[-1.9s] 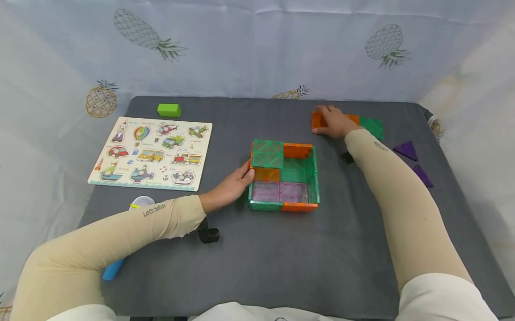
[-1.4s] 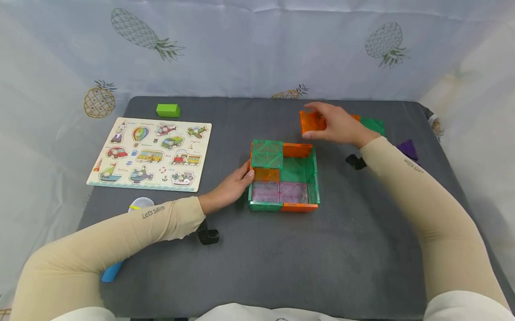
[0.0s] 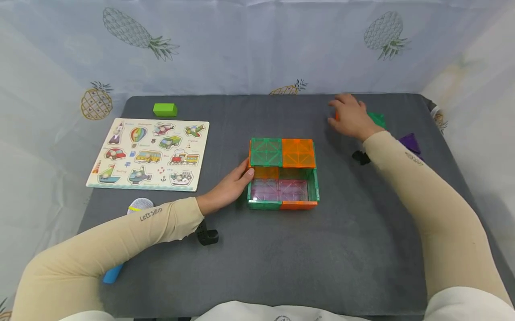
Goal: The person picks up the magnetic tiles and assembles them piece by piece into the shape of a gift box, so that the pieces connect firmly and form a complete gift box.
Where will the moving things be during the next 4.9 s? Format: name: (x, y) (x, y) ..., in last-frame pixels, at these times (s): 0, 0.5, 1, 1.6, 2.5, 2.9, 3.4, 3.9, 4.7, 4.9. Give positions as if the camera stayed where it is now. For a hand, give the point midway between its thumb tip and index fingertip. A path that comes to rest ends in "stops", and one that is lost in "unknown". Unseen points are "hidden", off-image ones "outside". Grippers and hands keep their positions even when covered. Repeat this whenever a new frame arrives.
orange square magnetic tile: (339, 117) (344, 116) (312, 108) (305, 102) (338, 88) (263, 176) (259, 184) (266, 182) stops
green square magnetic tile: (376, 120) (338, 117) (296, 113) (312, 129) (345, 136) (345, 136) (345, 136) (335, 147) (317, 165) (300, 184)
left hand: (253, 161) (251, 162) (250, 160) (249, 161) (250, 161) (249, 161) (251, 161) (251, 163) (250, 171) (250, 171)
right hand: (329, 110) (340, 113) (305, 106) (303, 87) (339, 77) (258, 180) (253, 187) (313, 131) (314, 167) (298, 191)

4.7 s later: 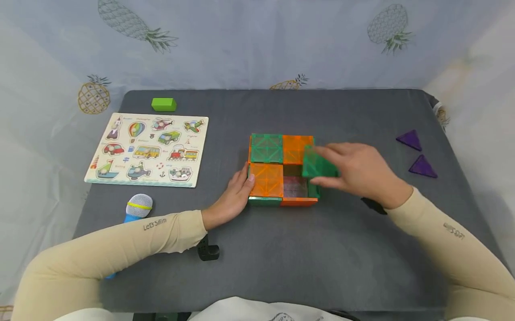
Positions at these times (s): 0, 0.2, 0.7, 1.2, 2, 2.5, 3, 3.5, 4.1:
green square magnetic tile: (319, 163) (301, 182) stops
purple triangular magnetic tile: (410, 139) (410, 139) (410, 139) (410, 139) (410, 139) (406, 136) (385, 146) (370, 152) (365, 150)
left hand: (250, 168) (250, 168) (249, 167) (259, 157) (260, 158) (255, 168) (252, 159) (252, 153) (247, 145)
right hand: (315, 165) (298, 189) (295, 185) (296, 184) (411, 125) (418, 134) (391, 149) (398, 147) (365, 149)

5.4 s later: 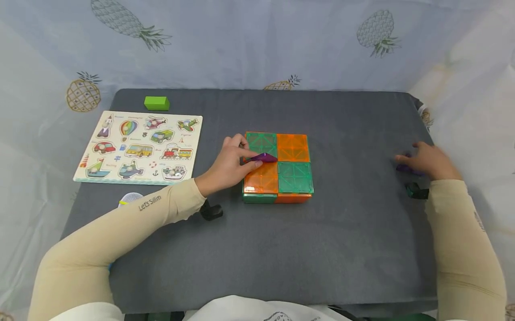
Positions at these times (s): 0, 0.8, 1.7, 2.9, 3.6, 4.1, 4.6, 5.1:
purple triangular magnetic tile: (264, 158) (264, 155) (263, 156) (265, 155) (265, 150) (262, 162) (261, 170) (263, 171)
purple triangular magnetic tile: hidden (378, 154) (295, 155) (295, 154) (295, 151) (295, 157) stops
left hand: (260, 161) (260, 157) (259, 158) (264, 158) (265, 153) (255, 150) (254, 179) (269, 176)

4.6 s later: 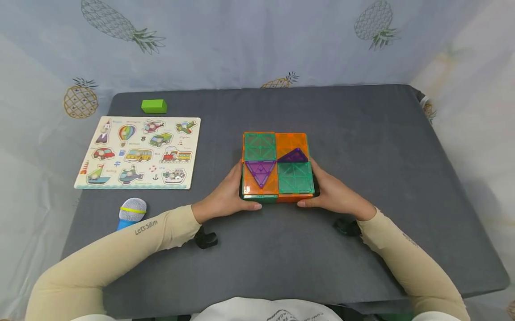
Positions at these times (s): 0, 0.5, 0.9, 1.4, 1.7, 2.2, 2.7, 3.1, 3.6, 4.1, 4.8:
purple triangular magnetic tile: (261, 171) (262, 172) (265, 158) (263, 156) (262, 145) (251, 158) (259, 160) (261, 157) (261, 152) stops
left hand: (254, 180) (269, 177) (264, 161) (258, 159) (257, 153) (249, 161) (257, 163) (258, 161) stops

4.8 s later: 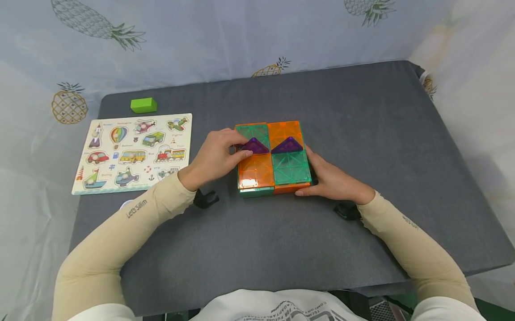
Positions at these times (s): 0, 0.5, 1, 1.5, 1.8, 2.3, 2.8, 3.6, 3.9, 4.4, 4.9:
right hand: (299, 167) (299, 167) (303, 154) (290, 146) (288, 149) (289, 147) (288, 150) (290, 148) (298, 147) stops

